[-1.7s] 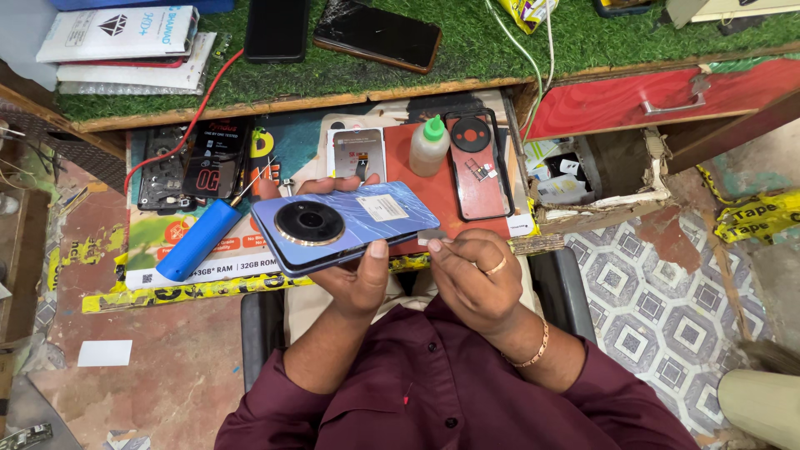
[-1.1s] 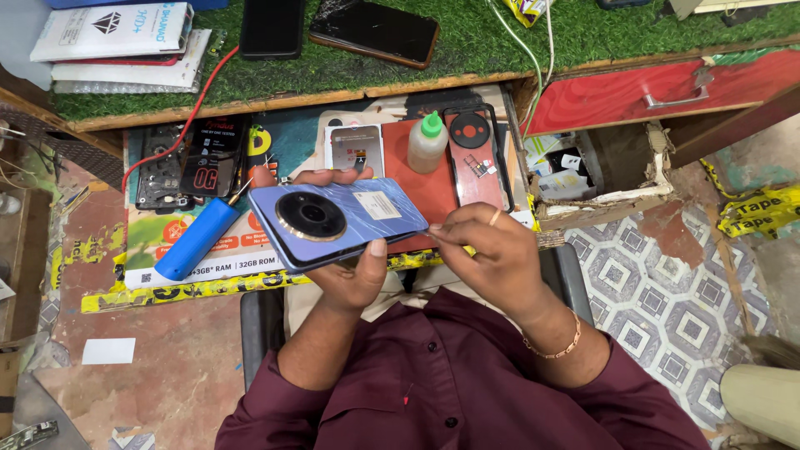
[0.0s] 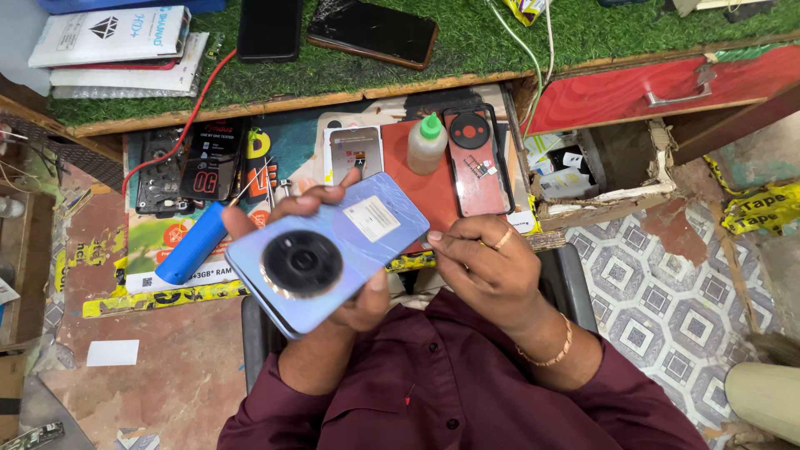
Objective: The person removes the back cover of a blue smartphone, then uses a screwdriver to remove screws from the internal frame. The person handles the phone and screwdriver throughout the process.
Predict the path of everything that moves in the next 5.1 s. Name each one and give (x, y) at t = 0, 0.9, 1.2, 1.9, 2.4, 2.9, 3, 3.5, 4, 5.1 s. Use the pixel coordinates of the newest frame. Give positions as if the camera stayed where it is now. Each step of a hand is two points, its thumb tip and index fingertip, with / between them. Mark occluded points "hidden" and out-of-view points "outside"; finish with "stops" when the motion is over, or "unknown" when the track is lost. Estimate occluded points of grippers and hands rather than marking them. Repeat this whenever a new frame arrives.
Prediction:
blue smartphone: (329, 252) (367, 269) (364, 284) (358, 286) (373, 285) (356, 281) (348, 280) (301, 230) (348, 203) (323, 209)
small thin metal pry blade: hidden hidden hidden hidden hidden hidden hidden hidden (445, 204) (423, 237)
left hand: (378, 270)/(231, 218) (425, 285)/(261, 273) (376, 318)/(328, 274) (409, 272)/(336, 239) (427, 307)/(352, 265) (407, 290)/(322, 247) (409, 292)/(325, 243) (319, 258)/(210, 177) (390, 240)/(289, 151) (404, 232)/(275, 163)
right hand: (437, 244)/(436, 233) (438, 236)/(436, 218) (435, 236)/(442, 232) (444, 234)/(443, 228) (434, 236)/(442, 235) (437, 229)/(440, 226) (439, 234)/(437, 226) (450, 243)/(453, 234) (448, 214)/(447, 211) (439, 247)/(435, 237)

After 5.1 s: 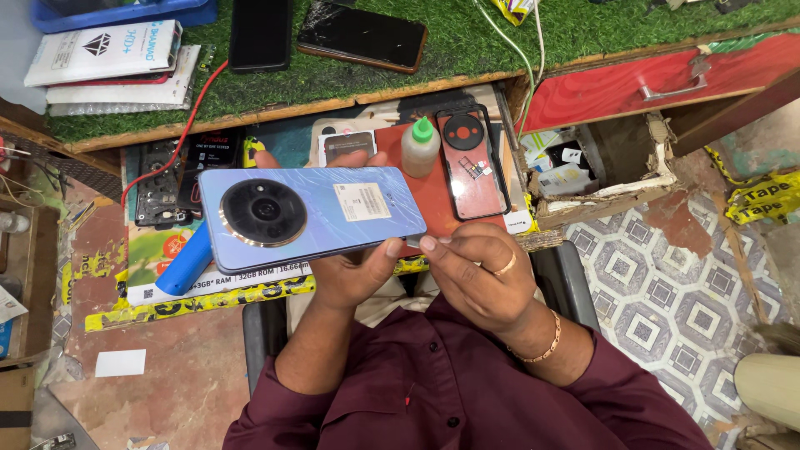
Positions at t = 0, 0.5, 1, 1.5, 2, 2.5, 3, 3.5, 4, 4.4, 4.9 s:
blue smartphone: (315, 215) (329, 219) (316, 272) (315, 267) (312, 275) (320, 281) (313, 266) (311, 258) (328, 207) stops
small thin metal pry blade: (416, 240) (422, 238) (423, 249) (426, 247) (423, 253) (428, 249) (439, 243) (426, 257) (429, 250) stops
left hand: (397, 236)/(267, 171) (404, 233)/(276, 175) (403, 263)/(250, 209) (402, 256)/(252, 214) (402, 268)/(248, 214) (408, 262)/(252, 231) (402, 267)/(256, 210) (393, 265)/(271, 189) (384, 234)/(322, 158) (386, 225)/(339, 162) (370, 240)/(337, 157)
right hand: (433, 249)/(427, 239) (433, 241)/(431, 238) (435, 253)/(429, 244) (439, 249)/(433, 246) (435, 255)/(434, 248) (441, 249)/(436, 243) (445, 249)/(441, 245) (431, 253)/(438, 253) (431, 241)/(438, 243) (437, 235)/(440, 238) (452, 246)/(439, 236)

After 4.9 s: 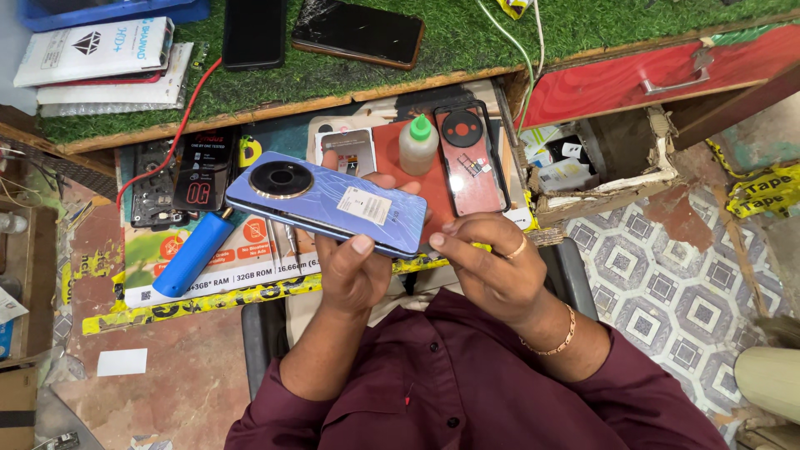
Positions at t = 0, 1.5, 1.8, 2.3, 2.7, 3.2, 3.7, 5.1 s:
blue smartphone: (329, 204) (314, 247) (314, 261) (314, 250) (302, 271) (309, 272) (313, 202) (375, 179)
left hand: (366, 238)/(333, 155) (392, 258)/(284, 197) (399, 259)/(286, 205) (389, 264)/(283, 196) (383, 276)/(265, 214) (387, 290)/(270, 207) (331, 251)/(335, 148) (342, 212)/(391, 162)
right hand: (449, 244)/(437, 234) (439, 247)/(431, 239) (437, 250)/(431, 241) (437, 245)/(429, 238) (429, 257)/(429, 249) (429, 248)/(425, 242) (452, 241)/(456, 232) (409, 259)/(403, 254)

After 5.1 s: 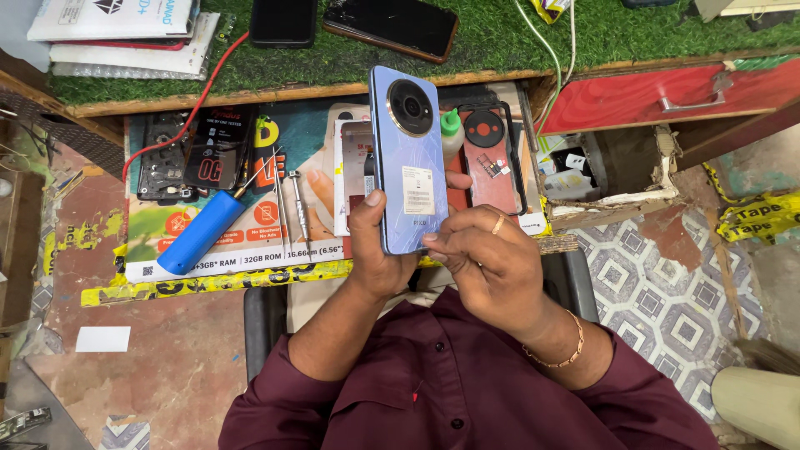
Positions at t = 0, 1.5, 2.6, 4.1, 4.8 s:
blue smartphone: (409, 162) (384, 167) (370, 173) (364, 168) (359, 172)
small thin metal pry blade: hidden (410, 248) (410, 249) (407, 233) (405, 232)
left hand: (374, 193)/(423, 148) (351, 193)/(396, 146) (339, 203)/(411, 167) (341, 195)/(408, 166) (338, 196)/(401, 169)
right hand: (435, 247)/(432, 240) (429, 244)/(419, 236) (429, 249)/(418, 241) (423, 229)/(414, 224) (419, 228)/(413, 223)

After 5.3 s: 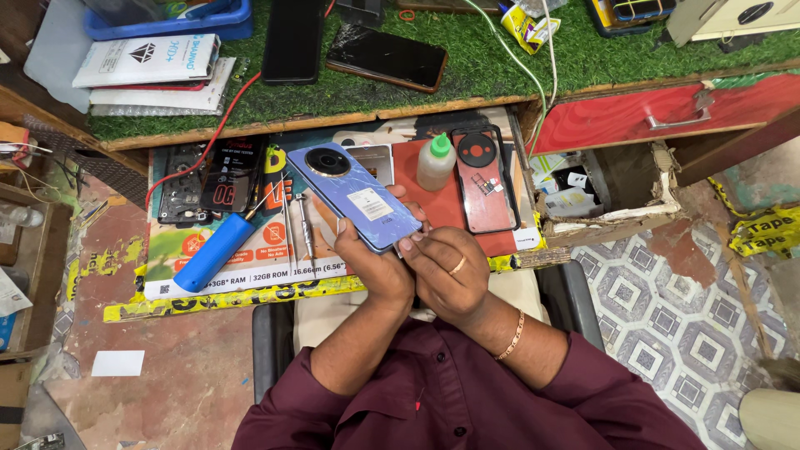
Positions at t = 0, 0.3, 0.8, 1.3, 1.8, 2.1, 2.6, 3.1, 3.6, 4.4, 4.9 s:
blue smartphone: (355, 198) (354, 198) (361, 191) (362, 195) (355, 196) (350, 192) (367, 181) (357, 183) (436, 286) (421, 287) (412, 288)
small thin metal pry blade: (400, 249) (399, 249) hidden hidden hidden hidden hidden hidden hidden (443, 216) (435, 216)
left hand: (339, 220)/(396, 193) (339, 220)/(395, 194) (345, 214)/(398, 192) (345, 215)/(399, 195) (343, 220)/(396, 199) (335, 218)/(390, 192) (334, 211)/(385, 170) (356, 216)/(396, 174) (406, 246)/(403, 193) (402, 228)/(462, 245) (393, 229)/(452, 231)
right hand: (407, 244)/(405, 242) (405, 246)/(404, 243) (425, 247)/(409, 240) (412, 241)/(410, 240) (408, 243)/(406, 239) (408, 250)/(401, 241) (444, 247)/(436, 241) (457, 222)/(452, 215) (479, 217)/(469, 217) (455, 222)/(449, 207) (445, 224)/(445, 213)

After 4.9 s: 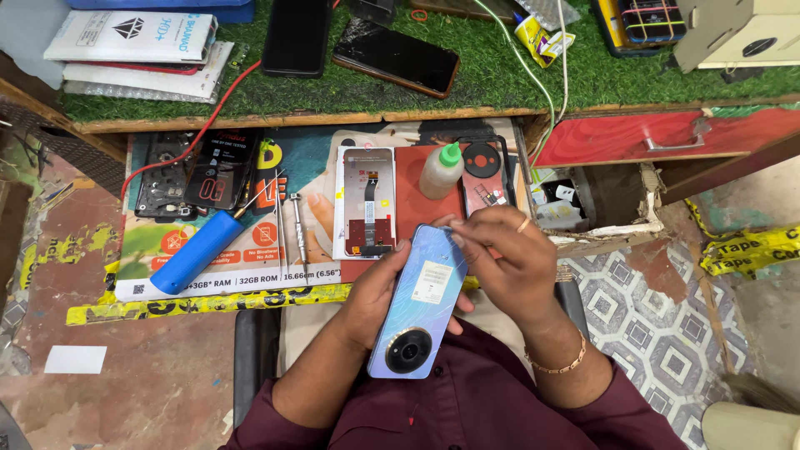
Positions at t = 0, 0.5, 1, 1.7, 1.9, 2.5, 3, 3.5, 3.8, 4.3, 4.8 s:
blue smartphone: (419, 301) (434, 317) (436, 324) (432, 328) (431, 329) (429, 327) (437, 325) (437, 335) (438, 340) (437, 331) (437, 328)
small thin metal pry blade: (449, 230) (454, 239) (459, 248) (465, 258) (465, 258) (462, 257) hidden hidden hidden hidden hidden
left hand: (402, 240)/(461, 244) (412, 261)/(457, 234) (421, 271)/(457, 236) (427, 278)/(463, 243) (430, 279)/(457, 236) (430, 278)/(456, 236) (432, 275)/(460, 232) (444, 292)/(475, 251) (450, 303)/(480, 255) (442, 287)/(475, 248) (437, 281)/(476, 253)
right hand: (459, 238)/(460, 228) (465, 250)/(462, 246) (482, 253)/(476, 253) (475, 265)/(478, 260) (475, 263)/(476, 259) (470, 260)/(470, 257) (484, 257)/(472, 252) (479, 275)/(487, 271) (480, 286)/(478, 275) (481, 273)/(485, 263) (479, 273)/(478, 263)

